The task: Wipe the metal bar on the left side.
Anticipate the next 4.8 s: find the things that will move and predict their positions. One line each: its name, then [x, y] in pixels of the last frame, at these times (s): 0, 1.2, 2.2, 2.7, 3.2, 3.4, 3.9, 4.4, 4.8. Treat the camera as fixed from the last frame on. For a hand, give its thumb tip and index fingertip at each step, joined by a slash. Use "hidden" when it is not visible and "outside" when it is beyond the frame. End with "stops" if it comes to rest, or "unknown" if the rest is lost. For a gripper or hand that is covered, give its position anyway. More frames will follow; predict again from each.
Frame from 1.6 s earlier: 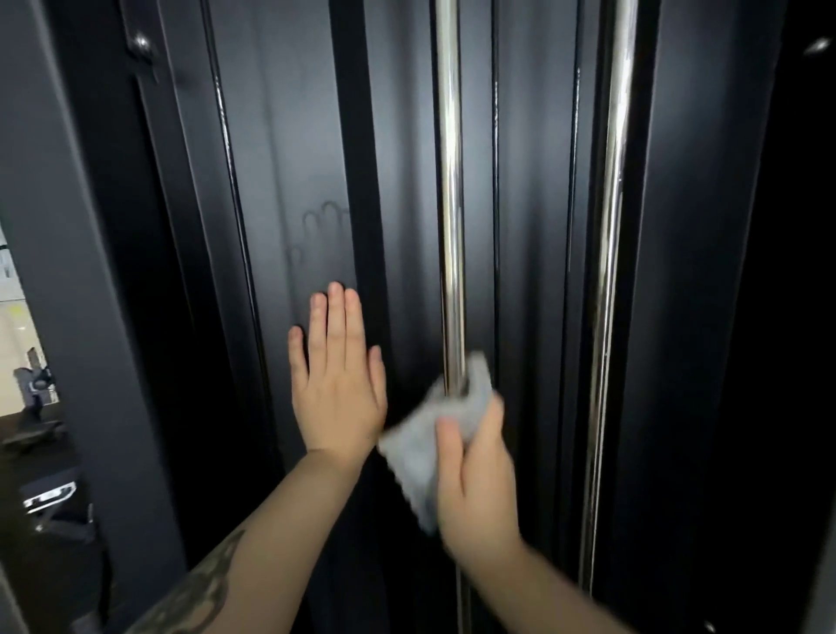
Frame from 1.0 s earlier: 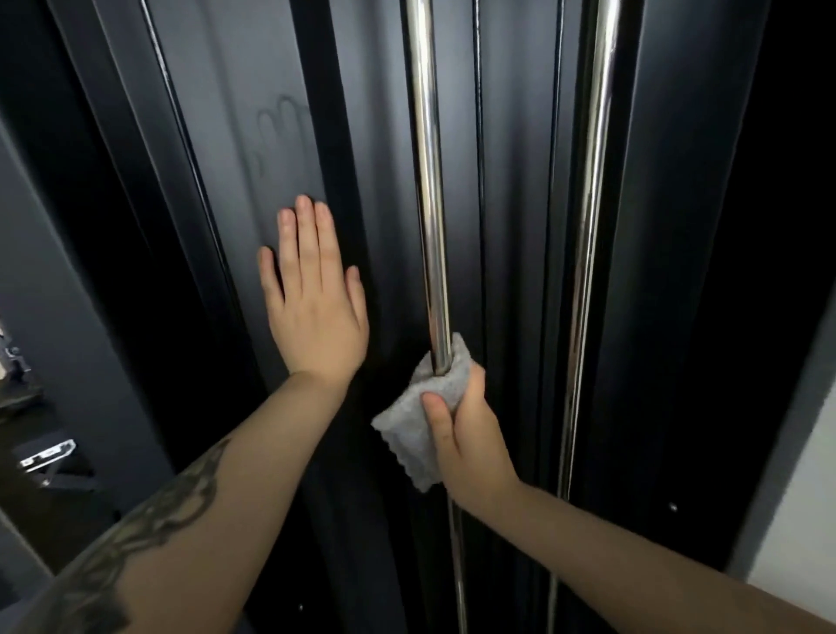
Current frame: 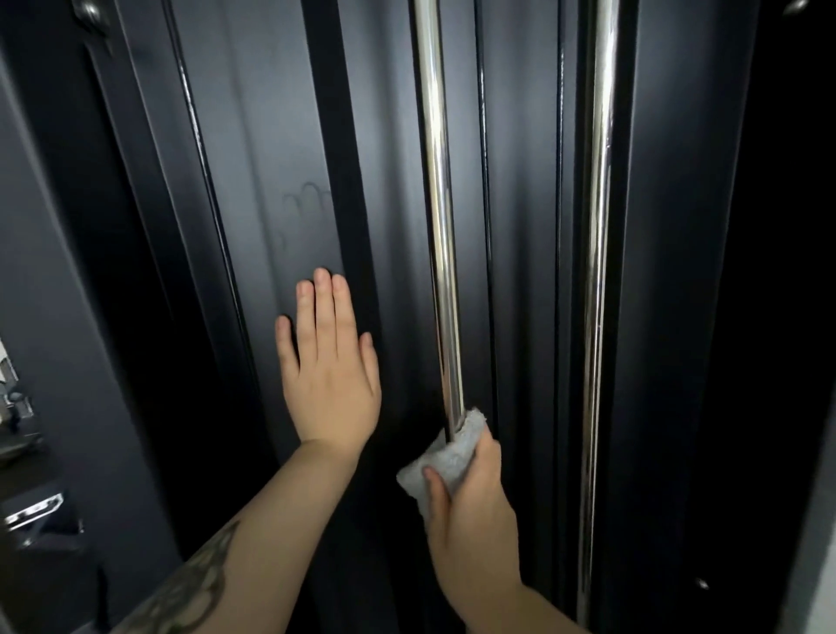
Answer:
gray cleaning cloth: [439, 461] [398, 152] [442, 551] [543, 495] [696, 410] [600, 266] [578, 286] [572, 292] [577, 376]
left hand: [356, 330]/[325, 278] [358, 336]/[325, 281] [358, 333]/[327, 281] [434, 354]/[390, 292] [466, 366]/[441, 294] [508, 397]/[495, 318] [453, 329]/[412, 292] stops
right hand: [417, 462]/[445, 413] [388, 116]/[462, 2] [420, 579]/[401, 508] unknown

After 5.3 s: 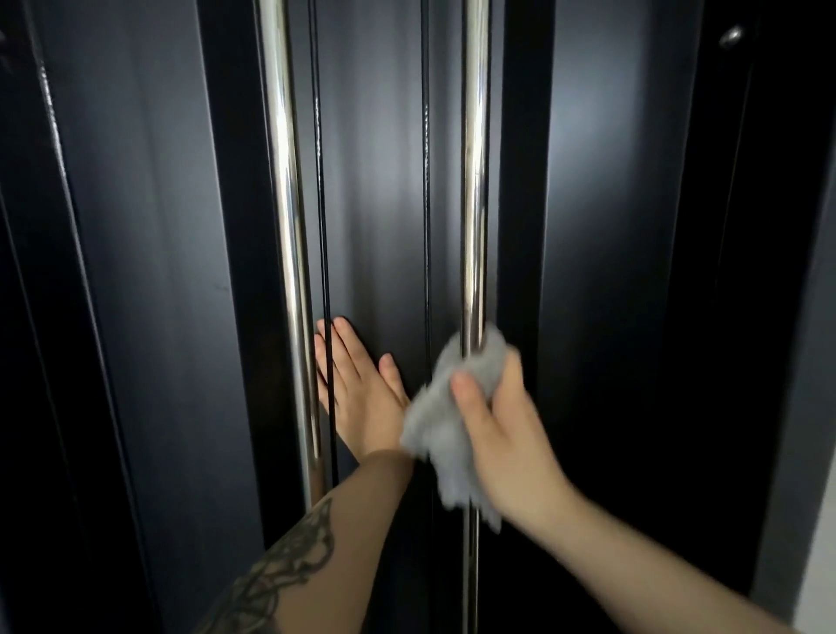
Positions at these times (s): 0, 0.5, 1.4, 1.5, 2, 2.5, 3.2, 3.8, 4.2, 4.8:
gray cleaning cloth: [451, 418] [445, 358] [445, 451] [444, 472] [442, 461] [446, 490] [456, 468] [456, 503] [447, 627] [445, 546]
left hand: [373, 352]/[325, 321] [383, 362]/[330, 332] [392, 375]/[342, 343] stops
right hand: [455, 370]/[463, 332] [453, 297]/[470, 266] [445, 411]/[460, 370] [449, 419]/[456, 381] [447, 428]/[462, 382] [434, 466]/[438, 430] [455, 412]/[440, 402] [464, 471]/[475, 447] [436, 606]/[448, 561] [445, 516]/[454, 496]

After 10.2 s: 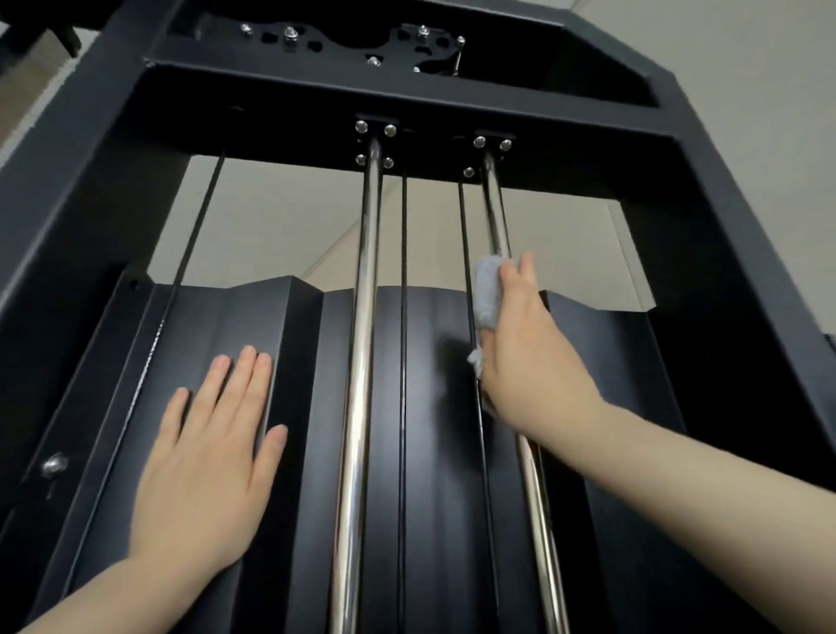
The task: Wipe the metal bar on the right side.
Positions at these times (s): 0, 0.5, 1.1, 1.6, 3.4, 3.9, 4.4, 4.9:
gray cleaning cloth: [486, 303] [484, 314] [489, 279] [480, 236] [434, 423] [572, 309] [506, 404] [512, 501]
left hand: [274, 427]/[258, 363] [272, 428]/[258, 364] [274, 420]/[253, 368] [273, 426]/[255, 367] [269, 426]/[252, 361] [266, 464]/[241, 397] [258, 535]/[236, 457] [254, 530]/[235, 458]
right hand: [478, 331]/[505, 255] [474, 341]/[500, 260] [485, 299]/[501, 256] [478, 262]/[485, 206] [450, 462]/[453, 371] [592, 323]/[605, 262] [513, 448]/[524, 361] [523, 545]/[519, 445]

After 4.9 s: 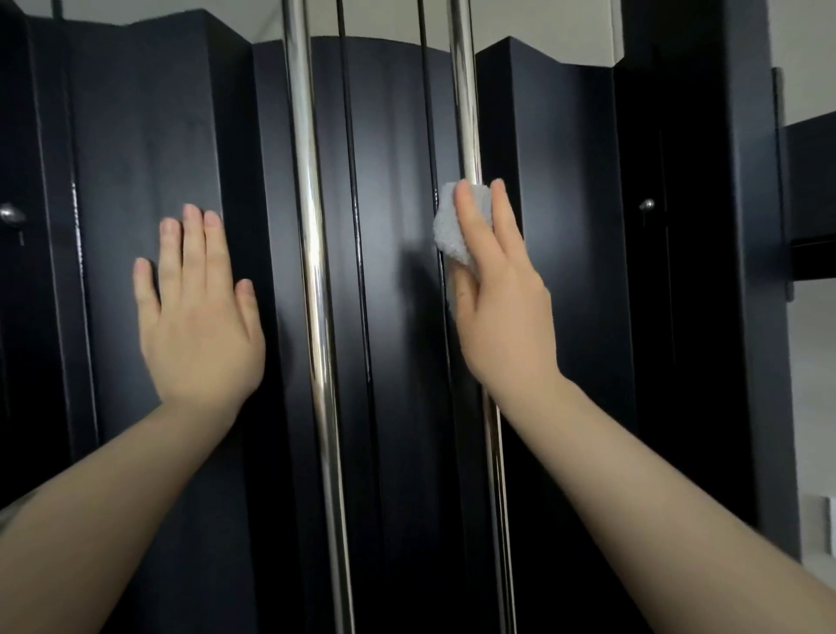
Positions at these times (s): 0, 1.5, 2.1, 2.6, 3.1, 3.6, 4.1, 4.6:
gray cleaning cloth: [453, 229] [480, 503] [484, 523] [481, 601] outside outside outside outside
left hand: [233, 278]/[196, 214] [263, 509]/[230, 453] [268, 622]/[230, 569] outside outside outside outside outside
right hand: [461, 264]/[461, 178] [476, 510]/[495, 455] [474, 496]/[489, 456] [467, 589]/[488, 555] outside outside outside outside

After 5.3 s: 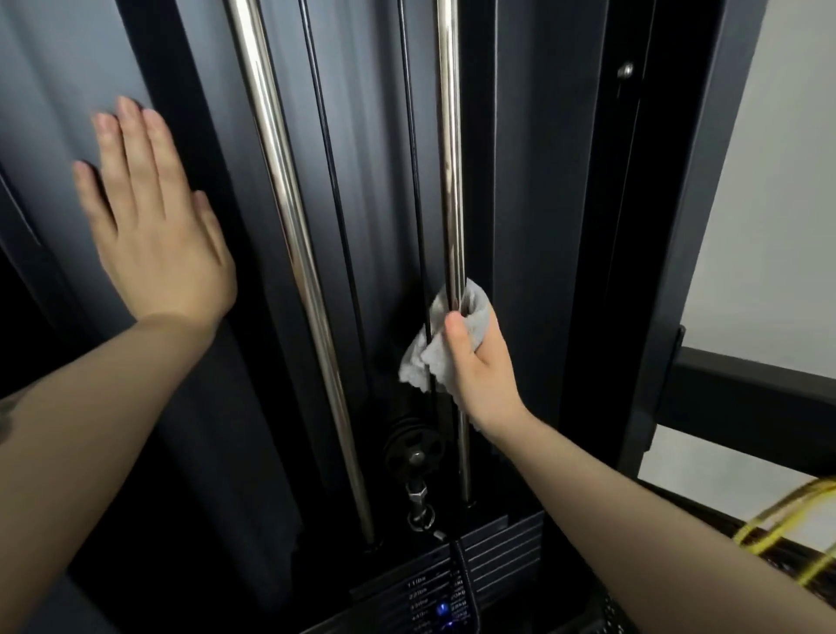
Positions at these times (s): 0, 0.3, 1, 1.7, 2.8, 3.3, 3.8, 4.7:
gray cleaning cloth: [441, 342] [446, 379] [452, 360] [454, 475] [435, 287] [441, 329] [480, 446] [439, 411]
left hand: [181, 190]/[125, 116] [177, 186]/[124, 116] [226, 294]/[177, 241] [228, 298]/[180, 245] stops
right hand: [441, 314]/[441, 307] [448, 332]/[443, 330] [476, 337]/[450, 309] [464, 437]/[445, 426] [472, 242]/[446, 254] [476, 290]/[449, 311] [487, 441]/[488, 418] [417, 447]/[392, 433]

